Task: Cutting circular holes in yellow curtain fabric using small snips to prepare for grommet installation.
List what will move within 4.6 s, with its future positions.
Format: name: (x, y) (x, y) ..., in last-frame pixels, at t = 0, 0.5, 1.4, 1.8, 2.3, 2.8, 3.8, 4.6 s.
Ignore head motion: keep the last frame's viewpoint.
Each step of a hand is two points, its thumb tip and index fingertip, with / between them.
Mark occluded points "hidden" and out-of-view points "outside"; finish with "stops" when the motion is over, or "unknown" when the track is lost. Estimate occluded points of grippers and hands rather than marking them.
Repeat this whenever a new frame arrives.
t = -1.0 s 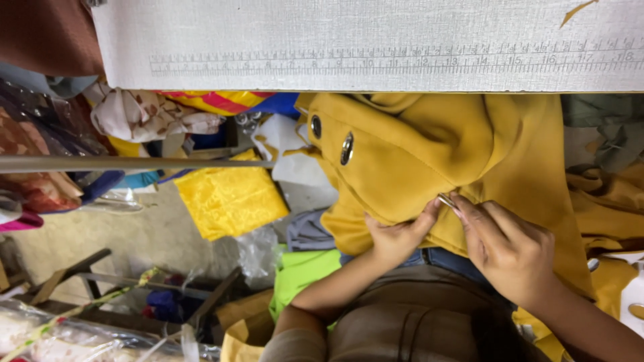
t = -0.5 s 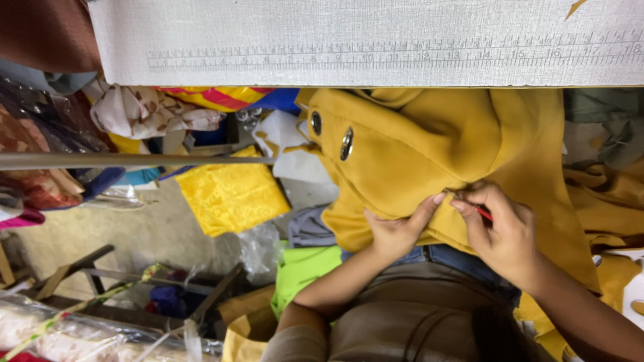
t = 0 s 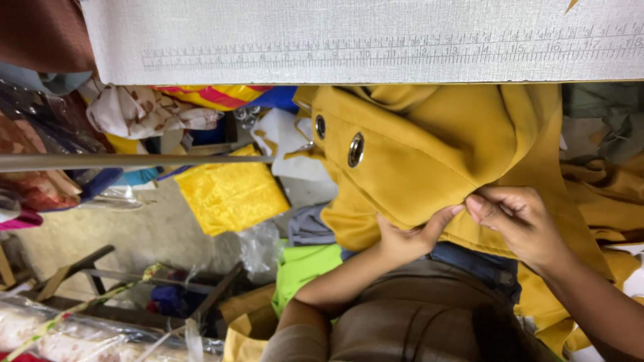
small red thread snips: (500, 208) (503, 208) (513, 200) (502, 190) (515, 197) (519, 198) (529, 194) (501, 197)
left hand: (415, 205)/(449, 202) (461, 204)/(452, 197) (465, 199)/(459, 188) (464, 210)/(457, 191) (462, 209)/(459, 187) (469, 199)/(468, 197) (472, 205)/(473, 178) (471, 209)/(477, 189)
right hand: (468, 203)/(474, 226) (472, 205)/(469, 217) (478, 195)/(477, 209) (504, 190)/(496, 215) (500, 198)/(486, 206) (498, 198)/(488, 201) (488, 202)/(482, 188) (494, 193)/(542, 218)

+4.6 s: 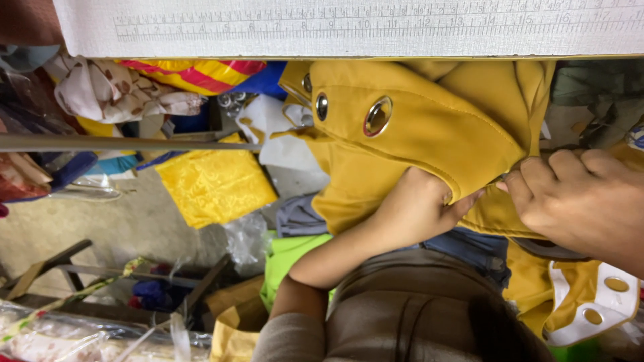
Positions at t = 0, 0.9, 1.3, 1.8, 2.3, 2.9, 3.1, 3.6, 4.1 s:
yellow curtain with grommets: (443, 139) (443, 140) (441, 138) (444, 140) (443, 137) (451, 135) (452, 135) (457, 141) (470, 147)
small red thread snips: (506, 176) (518, 177) (512, 174) (537, 185) (540, 189) (547, 194) (545, 190) (550, 195) (551, 205)
left hand: (476, 188)/(482, 168) (484, 186)/(487, 178) (484, 184)/(483, 175) (470, 180)/(485, 173) (478, 177)/(492, 171) (471, 186)/(477, 172) (478, 182)/(486, 166) (483, 180)/(493, 168) (489, 180)/(491, 163)
right hand: (499, 171)/(547, 197) (499, 192)/(551, 175) (494, 181)/(562, 197) (506, 195)/(542, 190) (504, 193)/(515, 181) (507, 194)/(559, 179) (509, 188)/(564, 179) (517, 197)/(570, 183) (517, 198)/(566, 199)

